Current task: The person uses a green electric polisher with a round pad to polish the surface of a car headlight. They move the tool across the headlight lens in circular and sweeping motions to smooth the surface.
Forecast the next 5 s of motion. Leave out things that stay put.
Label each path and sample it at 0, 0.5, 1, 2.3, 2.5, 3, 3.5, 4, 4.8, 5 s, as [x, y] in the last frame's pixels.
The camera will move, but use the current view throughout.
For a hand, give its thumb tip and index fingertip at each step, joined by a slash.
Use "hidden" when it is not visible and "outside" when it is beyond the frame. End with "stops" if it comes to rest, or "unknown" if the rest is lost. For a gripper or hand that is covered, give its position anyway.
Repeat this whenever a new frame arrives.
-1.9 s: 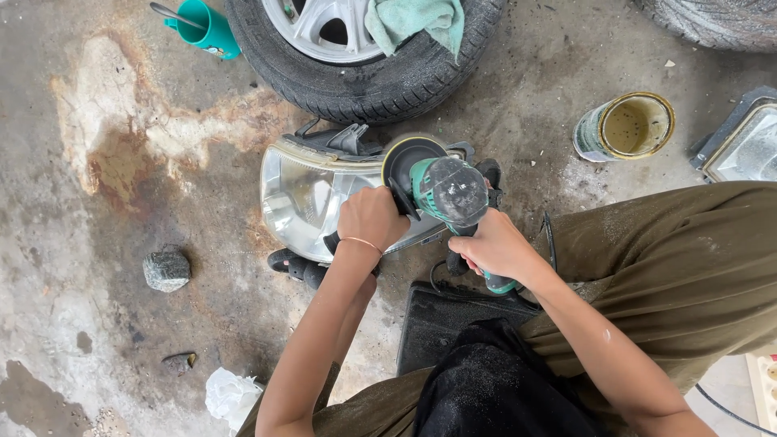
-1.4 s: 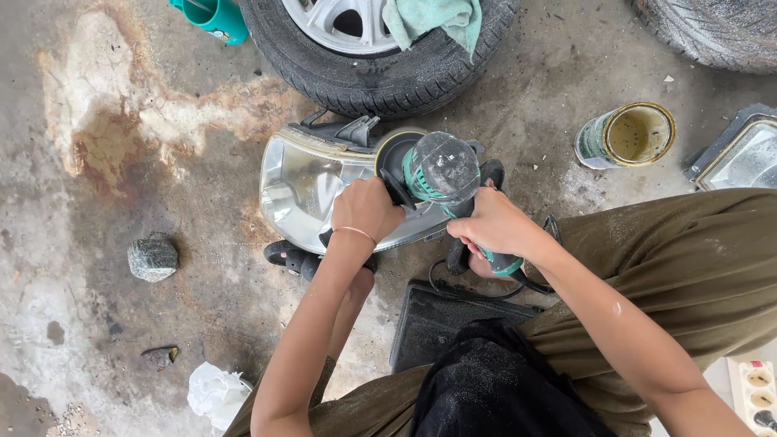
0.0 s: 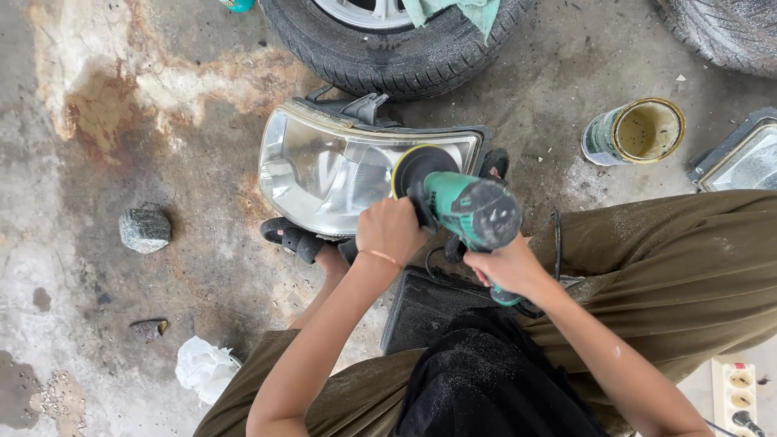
green electric polisher: [459, 204] [414, 246] [482, 202] [444, 161] [430, 158] [396, 146] [351, 142] [330, 180] [413, 241] [444, 232]
left hand: [412, 233]/[408, 225] [378, 272]/[369, 265] [435, 223]/[429, 219] [407, 197]/[393, 185] [395, 193]/[380, 182] [364, 189]/[355, 182] [332, 186]/[321, 183] [314, 224]/[310, 222] [375, 263]/[368, 261] [398, 250]/[393, 246]
right hand: [470, 262]/[471, 268] [436, 292]/[437, 283] [490, 263]/[490, 275] [458, 231]/[472, 247] [447, 224]/[460, 238] [418, 214]/[431, 226] [380, 202]/[387, 208] [352, 233]/[361, 221] [429, 287]/[432, 286] [451, 283]/[463, 301]

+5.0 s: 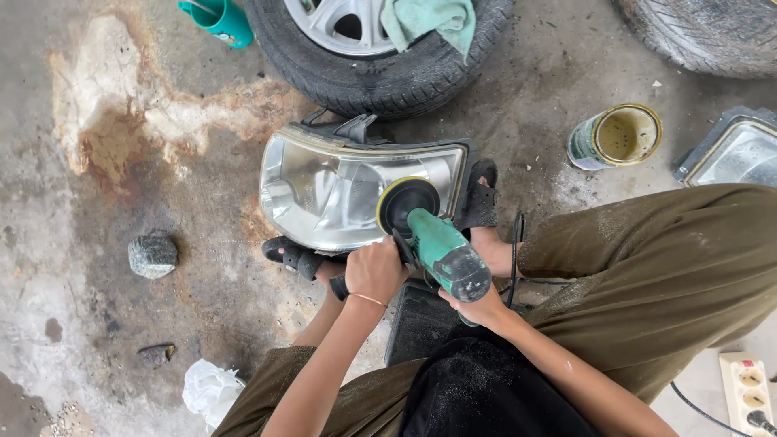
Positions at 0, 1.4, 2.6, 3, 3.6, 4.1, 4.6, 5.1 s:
green electric polisher: [436, 240] [465, 238] [451, 245] [460, 254] [415, 279] [453, 260] [474, 251] [445, 268]
left hand: [393, 259]/[388, 256] [422, 246]/[416, 242] [409, 259]/[404, 255] [419, 264]/[415, 265] [386, 304]/[376, 284] [414, 276]/[410, 271] [435, 263]/[430, 259] [407, 287]/[403, 280]
right hand: [445, 289]/[457, 306] [453, 274]/[462, 300] [455, 302]/[468, 317] [486, 314]/[499, 328] [491, 328]/[504, 343] [456, 298]/[468, 315] [467, 292]/[478, 311] [455, 296]/[462, 318]

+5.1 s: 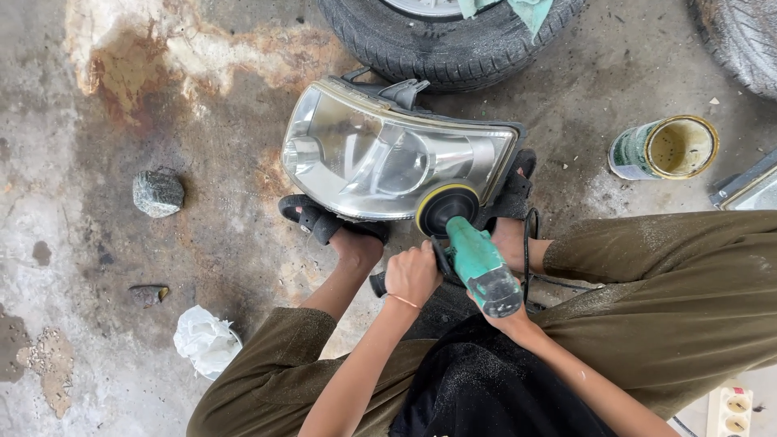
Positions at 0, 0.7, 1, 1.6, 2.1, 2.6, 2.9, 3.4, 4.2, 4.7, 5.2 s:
green electric polisher: [471, 251] [456, 253] [474, 247] [508, 234] [465, 251] [403, 253] [377, 251] [344, 243] [360, 230] [338, 246] [357, 229]
left hand: [431, 264]/[426, 257] [417, 271]/[410, 254] [431, 258]/[427, 248] [461, 234]/[459, 232] [424, 265]/[418, 253] [376, 271]/[368, 259] [358, 265]/[353, 263] [330, 267]/[329, 267] [345, 248]/[344, 248] [343, 281]/[343, 281] [338, 251]/[338, 250]
right hand: [474, 281]/[478, 303] [465, 282]/[473, 304] [472, 276]/[484, 297] [492, 273]/[498, 297] [468, 280]/[479, 290] [403, 297]/[420, 260] [370, 297]/[394, 269] [362, 288]/[365, 256] [388, 278]/[387, 242] [362, 286]/[368, 251] [383, 272]/[386, 234]

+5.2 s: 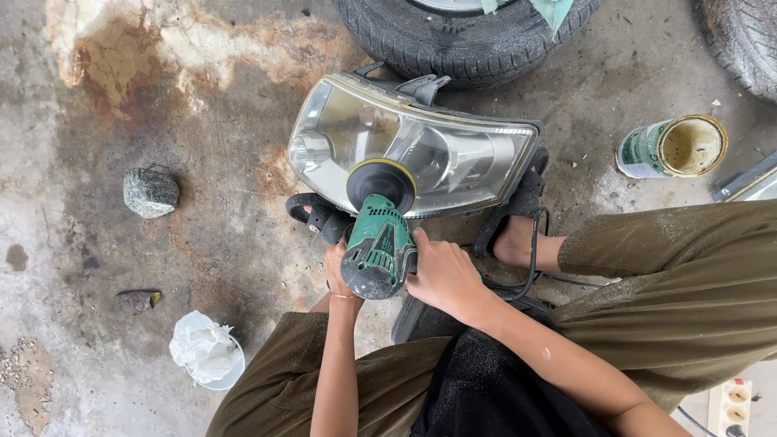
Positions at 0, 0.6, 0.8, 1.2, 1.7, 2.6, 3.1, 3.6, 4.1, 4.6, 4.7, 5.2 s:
green electric polisher: [379, 231] [369, 247] [373, 252] [406, 259] [438, 262] [482, 247] [505, 239] [516, 231] [528, 212] [553, 176] [547, 165] [501, 143]
left hand: [353, 254]/[352, 253] [355, 273]/[353, 275] [356, 277]/[355, 280] [378, 276]/[376, 281] [405, 265]/[397, 267] [420, 247]/[416, 238] [464, 250]/[457, 244] [479, 233]/[468, 236] [482, 220]/[473, 215] [495, 189]/[487, 181] [493, 182]/[482, 174] [454, 190]/[442, 185]
right hand: [417, 274]/[416, 235] [405, 288]/[407, 252] [410, 295]/[410, 260] [424, 299]/[435, 266] [450, 298]/[460, 264] [495, 284]/[495, 275] [503, 278]/[515, 296] [513, 277]/[520, 298] [523, 263]/[530, 287] [543, 233]/[549, 251] [543, 222]/[553, 238] [519, 204]/[539, 214]

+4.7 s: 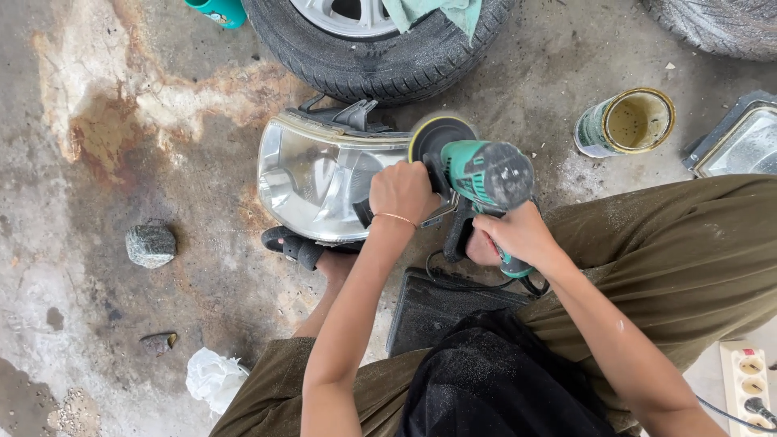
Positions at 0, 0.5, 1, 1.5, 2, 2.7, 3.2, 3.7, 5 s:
green electric polisher: [472, 168] [412, 159] [366, 169] [341, 164] [297, 197] [297, 259] [299, 270] [318, 253] [426, 243]
left hand: [425, 192]/[416, 185] [380, 209]/[373, 204] [345, 221]/[344, 215] [329, 215]/[329, 209] [310, 245]/[314, 244] [331, 274]/[332, 269] [334, 276]/[336, 274] [333, 268]/[334, 271] [403, 269]/[390, 262]
right hand: [477, 224]/[488, 239] [434, 216]/[454, 223] [398, 223]/[413, 210] [376, 216]/[391, 199] [337, 231]/[355, 225] [326, 275]/[341, 273] [326, 289]/[337, 274] [342, 288]/[351, 253] [446, 292]/[443, 271]

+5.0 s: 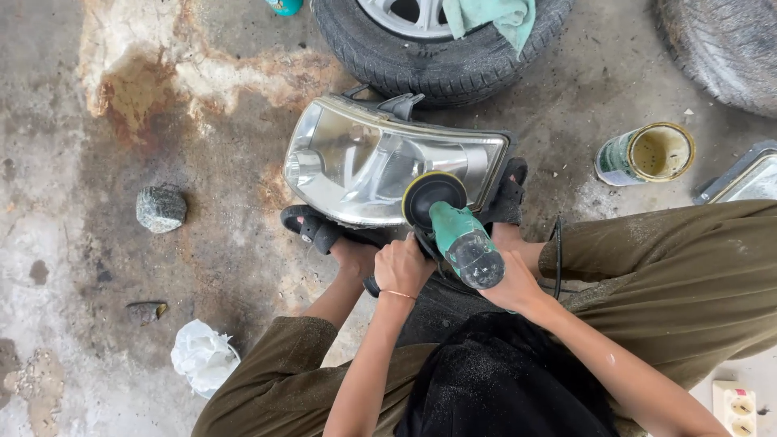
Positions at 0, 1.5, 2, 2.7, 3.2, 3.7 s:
green electric polisher: [454, 232] [476, 226] [459, 218] [435, 214] [419, 207] [408, 214]
left hand: [424, 258]/[412, 250] [437, 242]/[428, 234] [425, 242]/[417, 235] [399, 233]/[399, 229] [390, 238]/[387, 236] [381, 244]/[374, 242]
right hand: [472, 277]/[470, 258] [483, 268]/[486, 255] [466, 264]/[472, 262] [445, 256]/[457, 264] [433, 249]/[442, 246] [425, 257]/[435, 221]

